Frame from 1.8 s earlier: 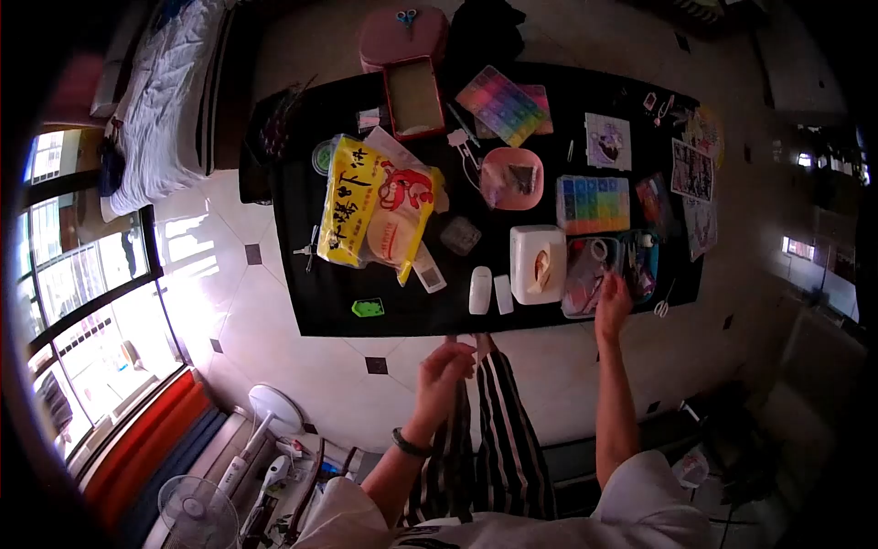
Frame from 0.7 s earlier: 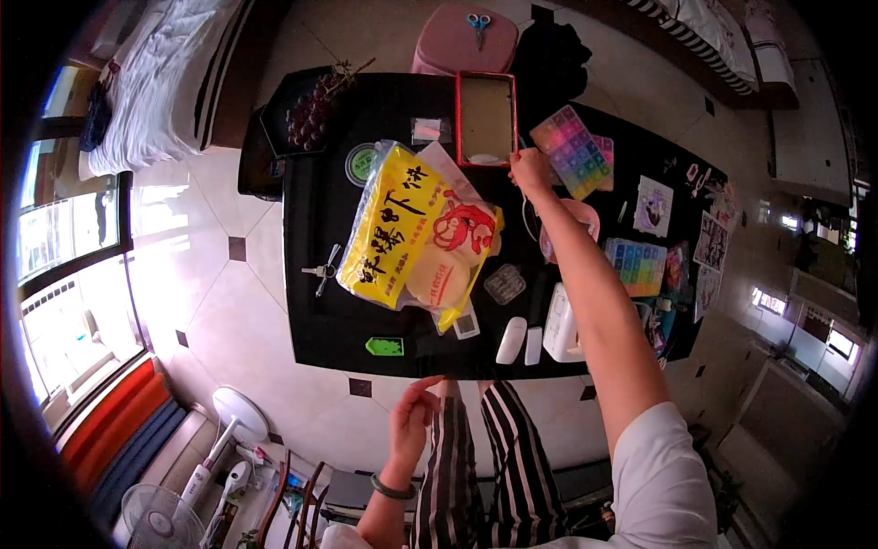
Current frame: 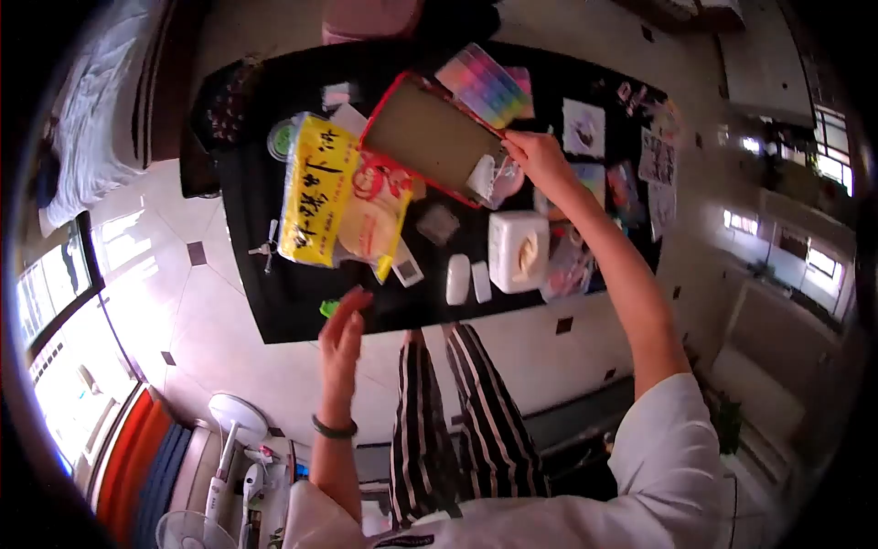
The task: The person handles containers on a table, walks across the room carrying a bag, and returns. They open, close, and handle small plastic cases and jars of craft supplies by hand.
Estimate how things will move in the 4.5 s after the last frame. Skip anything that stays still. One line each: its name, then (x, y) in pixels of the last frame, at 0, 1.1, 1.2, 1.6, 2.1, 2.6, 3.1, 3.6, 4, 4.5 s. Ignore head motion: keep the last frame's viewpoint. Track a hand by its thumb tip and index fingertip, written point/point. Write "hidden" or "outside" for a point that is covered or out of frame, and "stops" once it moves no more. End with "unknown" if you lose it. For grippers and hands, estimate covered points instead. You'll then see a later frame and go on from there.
red cardboard box: (436, 140) (578, 351) (586, 349) (564, 353) (551, 347) (580, 321) (610, 286) (614, 280) (613, 286) (607, 286)
small blue bead packet: hidden (638, 216) (638, 216) (638, 216) (638, 216) (638, 216) (639, 213) (680, 246) (646, 268) (625, 262)
left hand: (356, 316)/(359, 298) (551, 382)/(546, 360) (560, 382)/(553, 361) (542, 387)/(533, 372) (531, 380)/(520, 367) (561, 356)/(551, 345) (597, 317)/(588, 309) (602, 314)/(592, 305) (605, 321)/(592, 307) (597, 322)/(584, 307)
right hand: (506, 143)/(510, 143) (636, 318)/(637, 308) (644, 306)/(641, 301) (621, 293)/(615, 291) (619, 294)/(613, 298) (646, 237)/(644, 237) (639, 217)/(637, 219) (677, 255)/(677, 256) (638, 278)/(642, 278) (658, 264)/(660, 264)

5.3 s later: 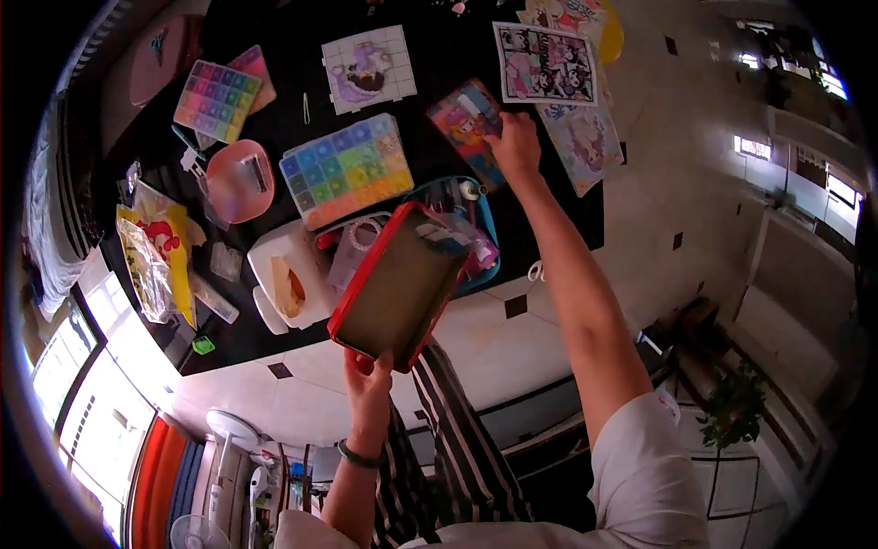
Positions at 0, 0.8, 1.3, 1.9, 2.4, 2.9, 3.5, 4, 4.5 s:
red cardboard box: (401, 285) (397, 285) (393, 288) (400, 320) (412, 334) (446, 288) (414, 267) (402, 278) (331, 346)
small blue bead packet: (439, 235) (436, 233) (428, 236) (439, 275) hidden hidden hidden hidden hidden
strip of blue and purple bead packets: (483, 117) (485, 122) (526, 148) (413, 410) (412, 383) (451, 296) (416, 270) (403, 278) (336, 347)
pink and yellow cartoon charm: (465, 129) (465, 129) (465, 129) (465, 129) (465, 129) (465, 129) (465, 129) (466, 129) (519, 145)
left hand: (384, 350)/(372, 334) (382, 353)/(369, 335) (382, 354)/(368, 334) (391, 380)/(377, 357) (399, 395)/(381, 371) (438, 356)/(426, 340) (415, 341)/(397, 323) (404, 348)/(393, 331) (349, 406)/(355, 407)
right hand: (487, 135)/(504, 114) (496, 134)/(511, 123) (532, 141)/(534, 132) (449, 382)/(450, 368) (426, 373)/(437, 363) (586, 232)/(576, 239) (469, 138)/(490, 126) (471, 136)/(487, 125) (538, 164)/(535, 168)

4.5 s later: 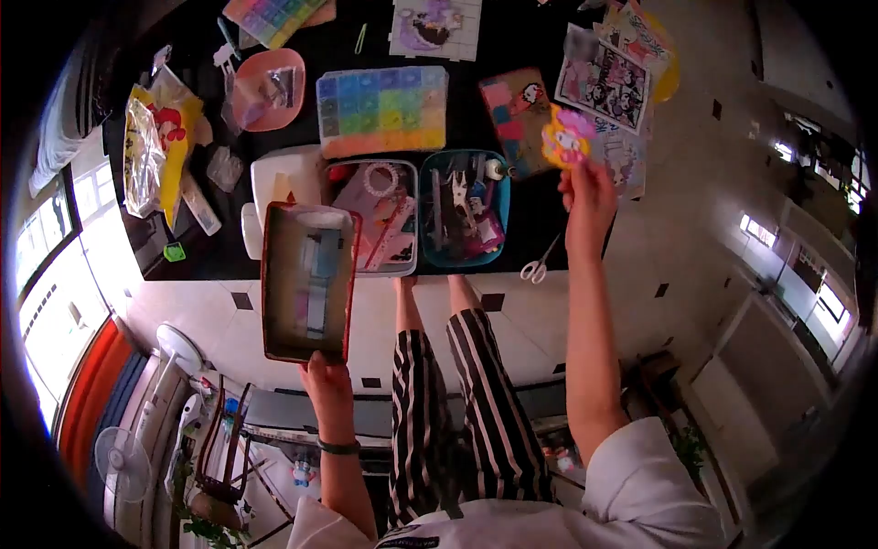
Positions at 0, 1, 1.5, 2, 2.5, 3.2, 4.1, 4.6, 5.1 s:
red cardboard box: (310, 283) (283, 313) (296, 302) (360, 278) (397, 261) (445, 254) (448, 259) (445, 256) (434, 271)
strip of blue and purple bead packets: (317, 284) (292, 312) (303, 303) (364, 281) (398, 268) (447, 261) hidden hidden hidden
pink and yellow cartoon charm: (567, 139) (361, 245) stops
strip of pink and blue bead packets: (503, 126) (503, 126) (503, 126) (505, 125) (527, 132) (540, 213) (461, 267) (445, 257) (432, 268)
left hand: (311, 351)/(316, 355) (292, 377)/(299, 382) (303, 372)/(309, 376) (353, 356)/(347, 331) (384, 339)/(373, 319) (432, 324)/(423, 304) (439, 325)/(430, 310) (433, 323)/(422, 303) (420, 341)/(411, 323)
right hand: (579, 162)/(573, 166) (368, 250)/(367, 256) (536, 167)/(544, 162) (518, 130)/(533, 129) (531, 129)/(535, 129) (569, 222)/(571, 220) (470, 282)/(474, 281) (571, 176)/(575, 174) (545, 117)/(548, 101)

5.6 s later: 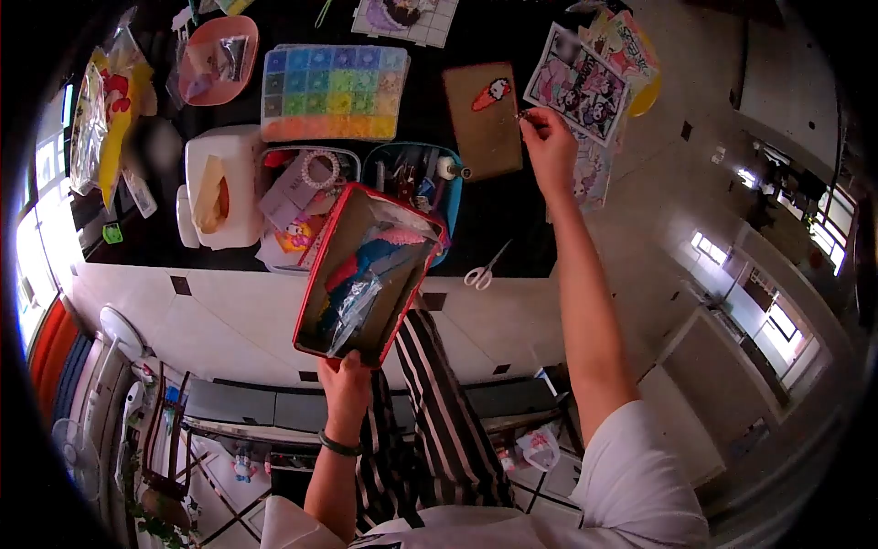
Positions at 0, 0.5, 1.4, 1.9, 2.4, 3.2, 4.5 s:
red cardboard box: (368, 274) (367, 274) (368, 278) (370, 280) (362, 291) (306, 335) (436, 308)
strip of pink and blue bead packets: (365, 272) (365, 271) (366, 275) (368, 275) (359, 289) (304, 332) (438, 305)
small metal keychain clasp: (523, 117) (556, 143) (579, 160) hidden hidden hidden hidden
bunny and carrot charm: (491, 93) (491, 93) (491, 93) (491, 93) (490, 97) (347, 238) (309, 233)
left hand: (351, 350)/(342, 329) (349, 354)/(339, 328) (348, 355)/(339, 338) (352, 358)/(341, 329) (344, 363)/(333, 340) (299, 407)/(293, 376) (415, 375)/(408, 346)
right hand: (522, 119)/(528, 112) (575, 139)/(563, 126) (582, 162)/(581, 153) (552, 168)/(564, 157) (505, 88)/(493, 71) (358, 250)/(363, 243) (505, 316)/(491, 307)

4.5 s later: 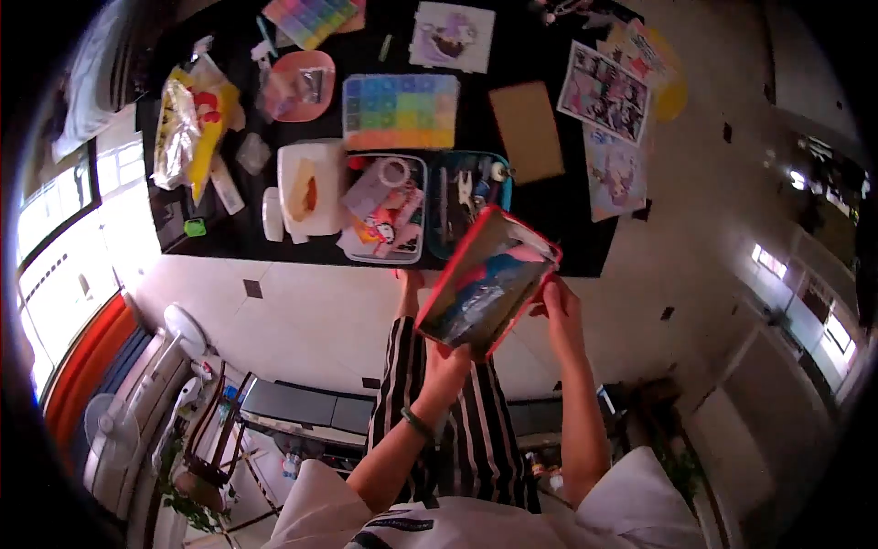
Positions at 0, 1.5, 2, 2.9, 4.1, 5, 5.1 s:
red cardboard box: (487, 281) (218, 296) (221, 269) (237, 251) (204, 274) (201, 287) (206, 291)
strip of pink and blue bead packets: (490, 281) (216, 291) (219, 264) (235, 246) (203, 264) (203, 277) (207, 279)
left hand: (467, 341)/(463, 320) (223, 341)/(227, 338) (223, 317)/(226, 319) (239, 297)/(243, 301) (210, 319)/(214, 324) (210, 339)/(217, 344) (217, 344)/(222, 347)
right hand: (544, 284)/(534, 280) (229, 202)/(236, 198) (250, 142)/(257, 142) (251, 150)/(250, 129) (240, 213)/(245, 215) (289, 279)/(300, 279) (287, 277)/(294, 273)

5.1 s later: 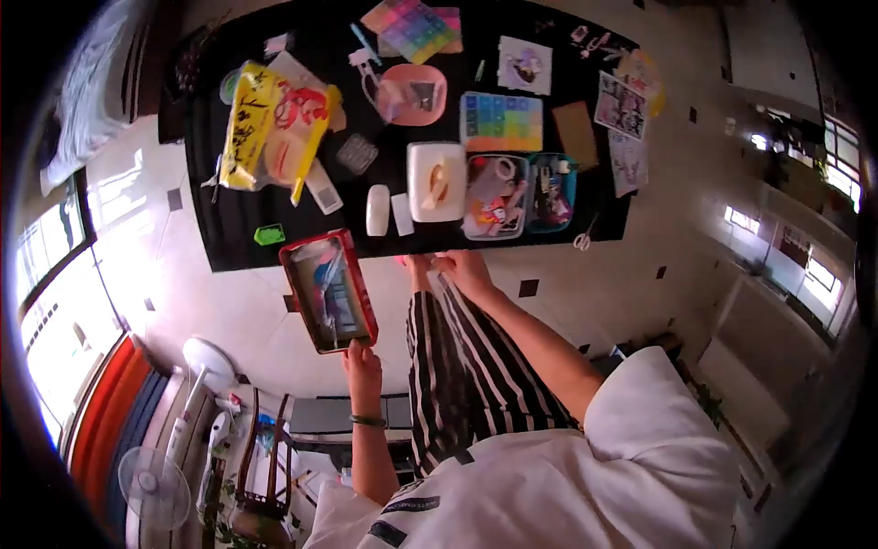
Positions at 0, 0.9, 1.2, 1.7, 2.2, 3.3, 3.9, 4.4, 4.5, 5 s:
red cardboard box: (329, 291) (314, 325) (309, 320) (315, 316) (308, 315) (263, 293) (238, 270) (235, 263) (235, 260) (234, 254)
strip of pink and blue bead packets: (329, 279) (312, 318) (306, 313) (313, 308) (306, 309) (260, 289) (237, 268) (235, 262) (234, 259) (234, 252)
white oblong case: (377, 210) (374, 212) (376, 210) (375, 210) (369, 209) (358, 214) stops
yellow snack bag: (276, 129) (276, 129) (276, 129) (276, 129) (276, 129) (276, 129) (281, 131) (298, 124) (290, 128) (308, 141)
left hand: (352, 342)/(356, 345) (342, 365)/(340, 360) (335, 361)/(336, 361) (349, 360)/(343, 355) (333, 358)/(331, 350) (282, 331)/(285, 329) (249, 301)/(253, 301) (243, 295)/(248, 292) (243, 292)/(249, 290) (246, 285)/(250, 285)
right hand: (436, 259)/(439, 255) (376, 230)/(403, 205) (379, 225)/(409, 207) (375, 226)/(406, 209) (370, 225)/(397, 210) (234, 172)/(235, 160) (219, 118)/(217, 117) (235, 113)/(236, 110) (227, 117)/(227, 116) (239, 120)/(241, 118)

